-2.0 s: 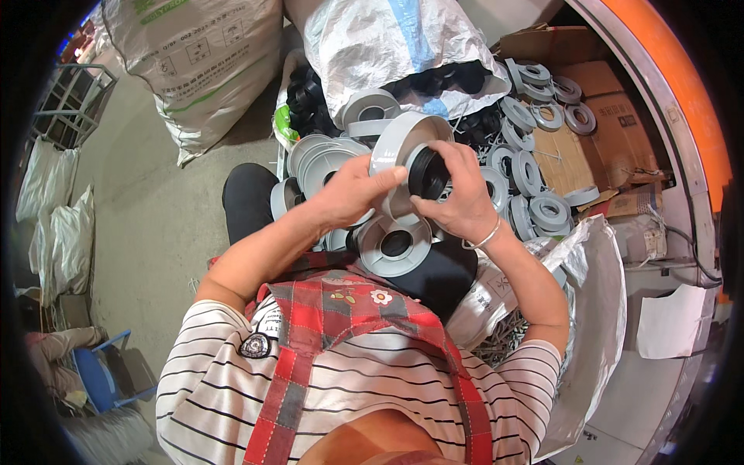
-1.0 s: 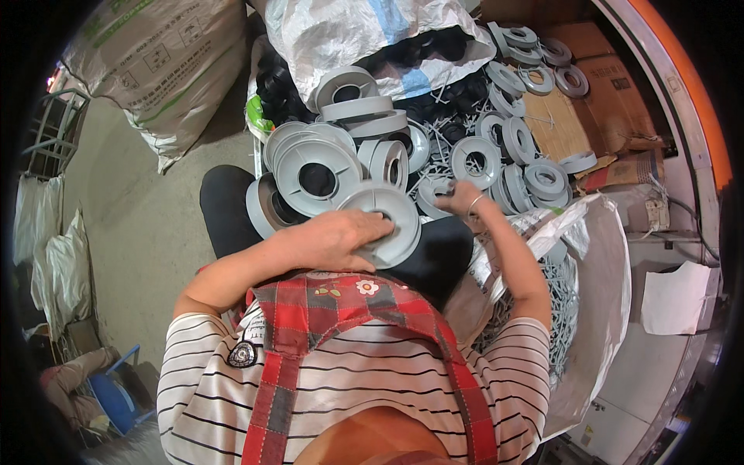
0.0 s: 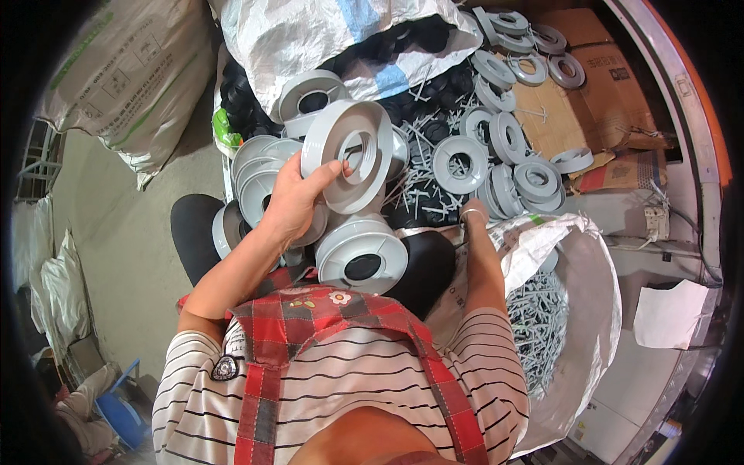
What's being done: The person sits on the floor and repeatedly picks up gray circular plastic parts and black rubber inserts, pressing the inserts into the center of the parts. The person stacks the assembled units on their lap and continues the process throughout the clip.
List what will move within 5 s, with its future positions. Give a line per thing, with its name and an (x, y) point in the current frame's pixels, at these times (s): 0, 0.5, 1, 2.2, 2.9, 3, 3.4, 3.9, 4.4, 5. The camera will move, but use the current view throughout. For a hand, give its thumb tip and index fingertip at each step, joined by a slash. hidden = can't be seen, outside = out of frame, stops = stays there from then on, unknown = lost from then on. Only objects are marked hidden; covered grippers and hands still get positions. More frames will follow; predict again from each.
gray plastic ring: (348, 156) (361, 154) (352, 192) (363, 202) (292, 207) stops
black rubber insert: hidden (383, 151) (369, 202) (363, 202) (291, 207) stops
gray plastic ring: (460, 164) (460, 164) (460, 164) (441, 116) (219, 93) (200, 109) (164, 147) (138, 226) (180, 246) (227, 207)
black rubber insert: hidden hidden hidden hidden hidden hidden hidden (266, 127) (276, 196) hidden
left hand: (338, 162)/(341, 148) (347, 160)/(357, 152) (317, 200)/(340, 192) (340, 228)/(351, 189) (291, 105)/(298, 77) (261, 113)/(268, 92) (253, 119)/(258, 105) (213, 160)/(229, 142) (249, 178)/(263, 175) (306, 239)/(265, 173)
right hand: (466, 208)/(469, 208) (386, 191)/(394, 179) (377, 233)/(336, 203) (457, 125)/(457, 132) (422, 46)/(442, 34) (391, 50)/(408, 36) (396, 48)/(411, 35) (259, 140)/(259, 101) (292, 220)/(255, 186) (304, 184)/(311, 149)

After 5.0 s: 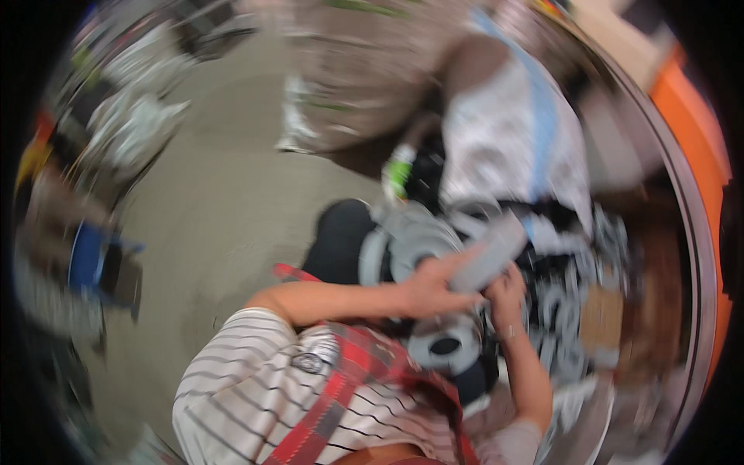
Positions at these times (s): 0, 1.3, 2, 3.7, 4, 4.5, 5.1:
gray plastic ring: hidden (495, 241) (496, 247) (484, 316) (489, 306) stops
black rubber insert: hidden hidden (508, 254) (485, 314) (489, 305) stops
gray plastic ring: hidden hidden hidden (513, 350) (516, 349) (529, 285) (489, 203)
left hand: (474, 300)/(479, 247) (499, 228)/(499, 229) (501, 248)/(500, 247) (471, 345)/(494, 323) (484, 319)/(503, 302) (504, 292)/(534, 285) (490, 205)/(490, 203)
right hand: (483, 268)/(485, 250) (533, 229)/(534, 228) (501, 267)/(524, 243) (523, 352)/(533, 353) (527, 341)/(540, 345) (538, 274)/(544, 264) (533, 240)/(538, 239)

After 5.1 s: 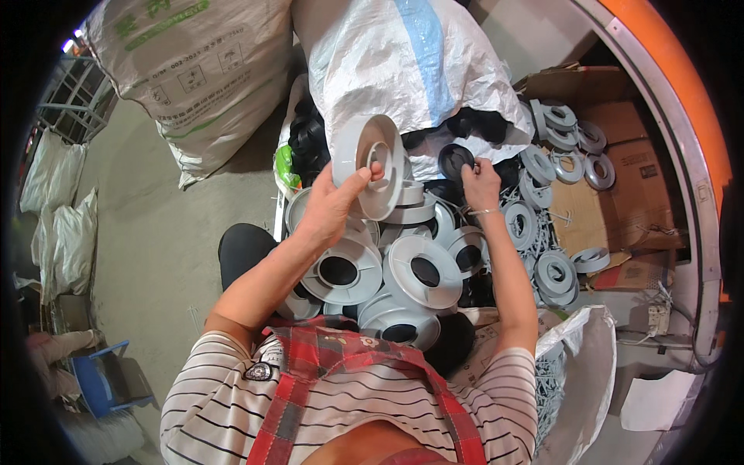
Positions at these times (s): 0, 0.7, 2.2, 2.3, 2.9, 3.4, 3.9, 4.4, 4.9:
gray plastic ring: (370, 165) (400, 211) (446, 215) (442, 200) (425, 189) (461, 167) stops
black rubber insert: (456, 162) (414, 237) (466, 242) (463, 224) (436, 191) (458, 176) stops
gray plastic ring: (520, 224) (520, 224) (520, 224) (520, 224) (513, 223) (513, 196) (467, 155) (451, 170) (448, 207)
black rubber insert: hidden hidden hidden hidden hidden hidden hidden (485, 210) (459, 210)
left hand: (367, 170)/(374, 162) (378, 233)/(388, 220) (416, 290)/(430, 225) (420, 279)/(430, 214) (425, 233)/(438, 204) (457, 192)/(452, 189) (468, 169)/(454, 154) (457, 171)/(445, 167) (446, 201)/(446, 197)
right hand: (463, 169)/(469, 165) (425, 261)/(416, 209) (455, 237)/(452, 205) (457, 226)/(454, 199) (520, 207)/(529, 209) (489, 220)/(506, 201) (514, 174)/(532, 177) (496, 215)/(509, 211) (463, 211)/(471, 198)

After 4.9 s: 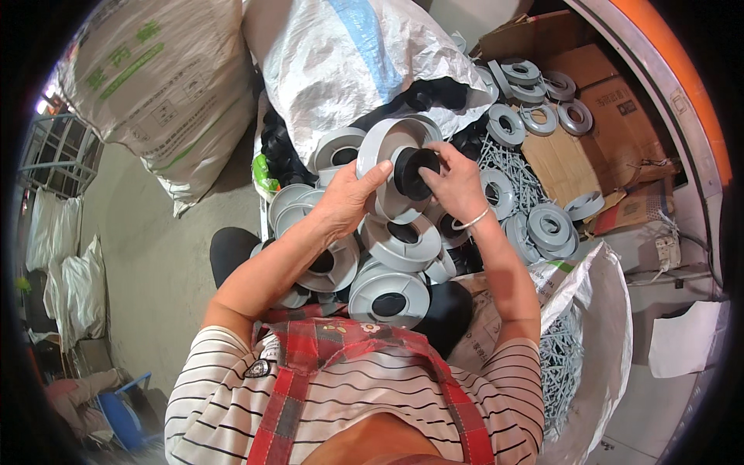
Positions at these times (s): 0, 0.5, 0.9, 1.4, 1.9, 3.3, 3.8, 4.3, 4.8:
gray plastic ring: (394, 169) (377, 202) (385, 203) (392, 158) (389, 174) hidden hidden hidden hidden
black rubber insert: (416, 173) (395, 206) (402, 207) hidden hidden hidden hidden hidden hidden
gray plastic ring: (494, 193) (494, 193) (494, 193) (494, 193) (498, 176) (373, 179) (373, 221) (376, 181) (391, 202)
black rubber insert: hidden hidden hidden hidden hidden (395, 180) (385, 230) (396, 183) (392, 203)
left hand: (388, 162)/(395, 161) (366, 190)/(381, 190) (377, 199)/(387, 199) (397, 213)/(390, 163) (407, 181)/(406, 167) (360, 174)/(373, 172) (360, 205)/(372, 201) (369, 203)/(374, 191) (383, 235)/(387, 193)
right hand: (419, 173)/(426, 160) (399, 228)/(393, 176) (406, 230)/(402, 185) (446, 185)/(446, 190) (503, 170)/(501, 168) (397, 201)/(411, 152) (405, 241)/(372, 203) (393, 194)/(407, 181) (514, 194)/(529, 189)

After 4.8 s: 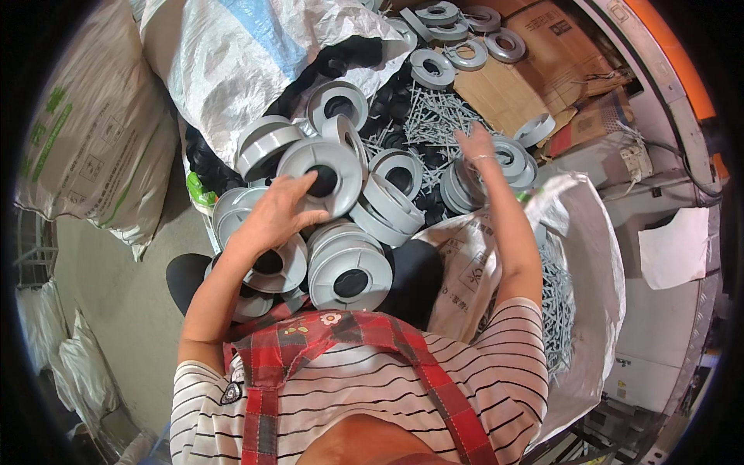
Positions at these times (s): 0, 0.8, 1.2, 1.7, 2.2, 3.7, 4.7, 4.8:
gray plastic ring: hidden (334, 150) (326, 148) (312, 170) (313, 219) (322, 192) (329, 189) (329, 189)
black rubber insert: hidden hidden hidden (330, 172) (333, 209) (344, 199) (328, 189) (328, 189)
gray plastic ring: hidden hidden hidden hidden hidden hidden (345, 118) (297, 99)
left hand: (320, 215)/(313, 171) (322, 142)/(338, 144) (322, 147)/(332, 151) (300, 166)/(312, 163) (295, 177)/(315, 180) (336, 247)/(297, 179) (316, 138)/(319, 106) (298, 120)/(288, 106)
right hand: (455, 135)/(471, 126) (415, 135)/(421, 132) (411, 133)/(414, 135) (341, 198)/(330, 138) (336, 240)/(336, 182) (348, 187)/(339, 197) (390, 86)/(403, 98) (398, 118)/(415, 119)

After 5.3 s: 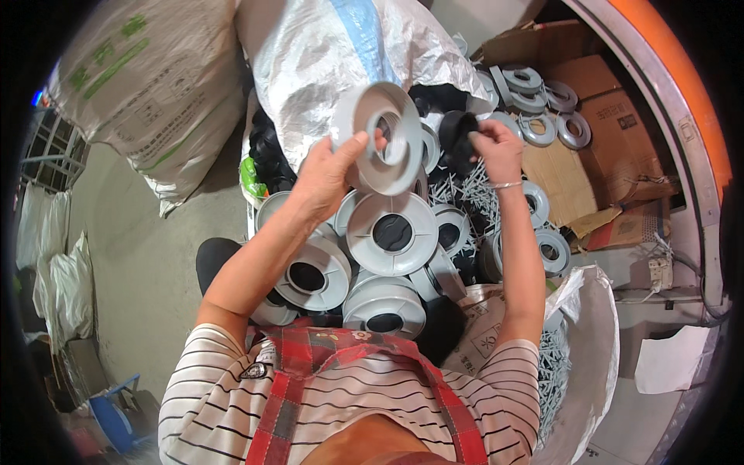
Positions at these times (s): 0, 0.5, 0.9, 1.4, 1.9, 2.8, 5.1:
gray plastic ring: (378, 137) (376, 209) (372, 193) (381, 240) (381, 244) (381, 244) hidden
black rubber insert: (458, 139) (389, 214) (397, 201) (380, 243) (380, 246) (380, 246) hidden
gray plastic ring: (550, 251) (550, 251) (550, 251) (550, 251) (557, 211) (88, 261) (284, 255)
left hand: (363, 134)/(372, 129) (345, 212)/(358, 205) (372, 277)/(362, 205) (363, 295)/(382, 250) (387, 242)/(396, 209) (84, 253)/(90, 241) (302, 312)/(277, 266)
right hand: (471, 137)/(472, 130) (389, 246)/(377, 188) (384, 244)/(408, 186) (491, 221)/(508, 214) (559, 201)/(557, 205) (443, 198)/(451, 191) (442, 132)/(408, 151)

